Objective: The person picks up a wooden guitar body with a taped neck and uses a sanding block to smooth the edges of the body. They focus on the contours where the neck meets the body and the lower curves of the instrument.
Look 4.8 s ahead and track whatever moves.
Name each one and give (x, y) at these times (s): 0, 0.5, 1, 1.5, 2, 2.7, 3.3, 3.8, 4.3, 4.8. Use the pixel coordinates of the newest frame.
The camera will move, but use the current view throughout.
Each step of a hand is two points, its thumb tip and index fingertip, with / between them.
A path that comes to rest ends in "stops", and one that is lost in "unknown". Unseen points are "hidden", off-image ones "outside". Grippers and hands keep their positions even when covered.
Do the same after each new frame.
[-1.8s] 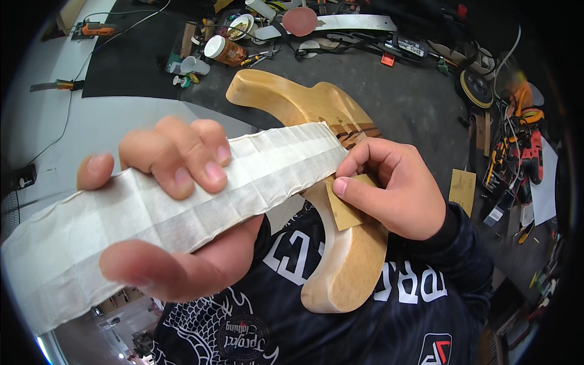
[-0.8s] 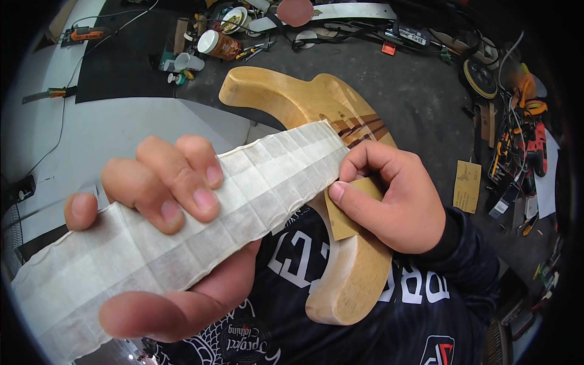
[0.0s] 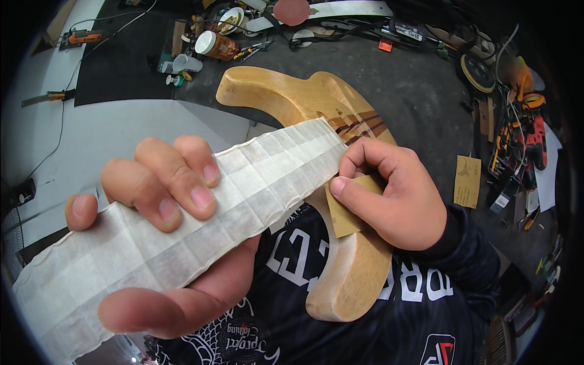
wooden guitar with taped neck: (307, 155) (313, 154) (319, 136) (289, 160) (271, 189) (270, 191) (273, 190) (286, 177) (296, 150) (274, 139)
folded tan sandpaper: (351, 206) (416, 196) (425, 189) (373, 178) (362, 183) (355, 184) (361, 184) (377, 183) (359, 198) (331, 207)
left hand: (119, 352)/(83, 205) (128, 350)/(82, 191) (113, 295)/(71, 89) (103, 274)/(77, 84) (113, 286)/(79, 109) (109, 282)/(76, 117) (119, 292)/(80, 116) (123, 302)/(74, 129) (144, 313)/(83, 172) (160, 301)/(101, 181)
right hand: (338, 187)/(346, 185) (431, 163)/(398, 160) (409, 179)/(416, 157) (367, 174)/(354, 153) (367, 177)/(349, 154) (371, 178)/(350, 155) (366, 179)/(351, 154) (368, 185)/(356, 157) (363, 194)/(346, 172) (338, 200)/(319, 180)

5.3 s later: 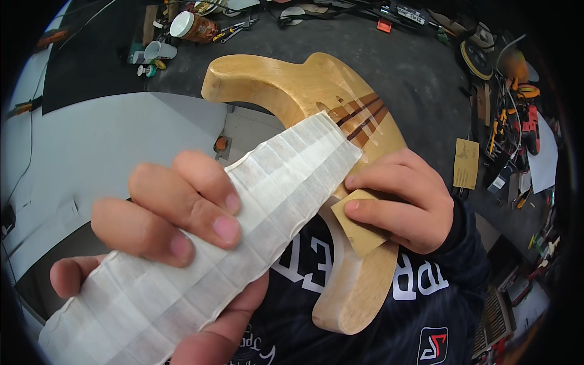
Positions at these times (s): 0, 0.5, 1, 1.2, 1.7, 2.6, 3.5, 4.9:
wooden guitar with taped neck: (318, 153) (312, 148) (319, 140) (325, 133) (328, 124) (330, 120) (335, 116) (350, 112)
folded tan sandpaper: (362, 224) (352, 222) (357, 216) (356, 211) (356, 205) (356, 205) (358, 202) (368, 198)
left hand: outside/(59, 287) outside/(62, 275) outside/(53, 270) outside/(48, 247) outside/(38, 242) outside/(30, 235) outside/(29, 222) unknown
right hand: (363, 219)/(353, 205) (361, 209)/(349, 190) (363, 202)/(357, 185) (365, 198)/(357, 181) (369, 194)/(352, 177) (367, 194)/(352, 178) (365, 191)/(352, 173) (376, 191)/(364, 169)

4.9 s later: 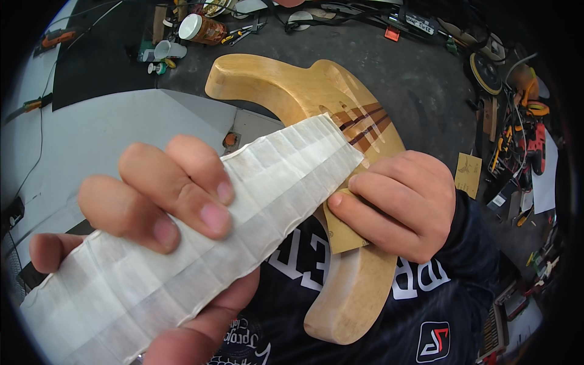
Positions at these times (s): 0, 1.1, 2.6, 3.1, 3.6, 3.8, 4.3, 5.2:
wooden guitar with taped neck: (318, 155) (317, 161) (322, 162) (321, 165) (320, 169) (316, 168) (315, 173) (306, 173)
left hand: outside/(38, 255) outside/(43, 260) outside/(38, 248) outside/(35, 269) outside/(38, 267) outside/(40, 260) outside/(44, 260) outside/(48, 266)

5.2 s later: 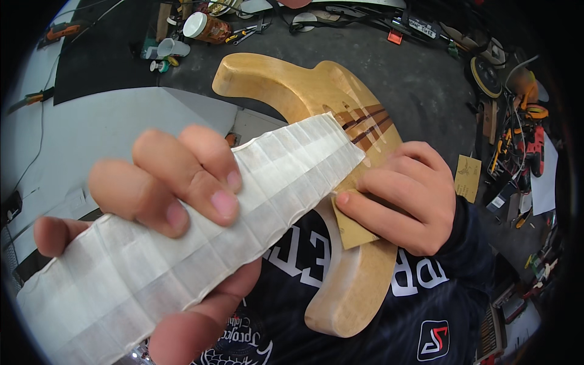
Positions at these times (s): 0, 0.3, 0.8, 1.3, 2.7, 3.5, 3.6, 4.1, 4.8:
wooden guitar with taped neck: (320, 154) (309, 151) (295, 145) (290, 147) (224, 152) (222, 159) (217, 160) (224, 162) (216, 169)
folded tan sandpaper: (356, 219) (353, 216) (354, 219) (345, 213) (334, 223) (325, 211) (329, 213) (331, 215) (346, 220)
left hand: outside/(42, 239) outside/(45, 224) (167, 355)/(50, 209) (166, 358)/(47, 211) (144, 323)/(71, 205) (144, 329)/(76, 217) (143, 330)/(77, 216) (146, 333)/(80, 222) (146, 282)/(59, 221)
right hand: (367, 213)/(347, 191) (366, 213)/(344, 189) (364, 218)/(343, 194) (358, 213)/(335, 192) (337, 230)/(317, 203) (333, 205)/(306, 189) (336, 211)/(309, 191) (339, 205)/(311, 191) (353, 213)/(327, 203)

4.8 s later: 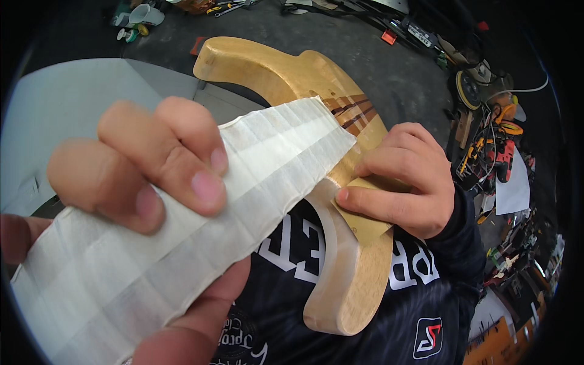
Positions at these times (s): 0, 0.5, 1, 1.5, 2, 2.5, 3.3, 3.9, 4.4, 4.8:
wooden guitar with taped neck: (308, 140) (311, 140) (313, 142) (319, 144) (327, 143) (324, 141) (326, 144) (315, 149) (315, 153) (322, 151)
folded tan sandpaper: (368, 212) (380, 252) (383, 256) (376, 220) (373, 191) (420, 205) (378, 192) (375, 212) (371, 195) (370, 180)
right hand: (370, 204)/(352, 194) (385, 249)/(364, 237) (388, 255)/(363, 241) (378, 222)/(355, 206) (373, 201)/(353, 198) (392, 216)/(397, 200) (380, 210)/(365, 202) (373, 227)/(359, 226) (369, 213)/(354, 209) (366, 203)/(350, 195)

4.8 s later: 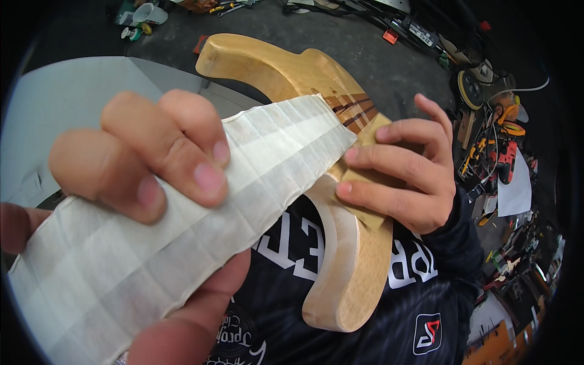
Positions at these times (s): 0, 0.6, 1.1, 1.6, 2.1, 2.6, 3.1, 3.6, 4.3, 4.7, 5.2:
wooden guitar with taped neck: (310, 136) (312, 133) (307, 136) (312, 141) (331, 138) (346, 155) (327, 126) (281, 83) (265, 114) (289, 133) (289, 130)
folded tan sandpaper: (368, 174) (365, 174) (376, 224) (382, 230) (442, 199) (389, 202) (351, 184) (335, 170) (347, 179) (349, 181) (356, 182)
right hand: (364, 198)/(347, 189) (361, 194)/(343, 182) (369, 231)/(360, 216) (375, 236)/(363, 220) (416, 199)/(419, 192) (386, 202)/(375, 182) (356, 194)/(337, 166) (343, 185)/(326, 146) (354, 186)/(330, 155) (359, 185)/(335, 159) (359, 187)/(343, 159)

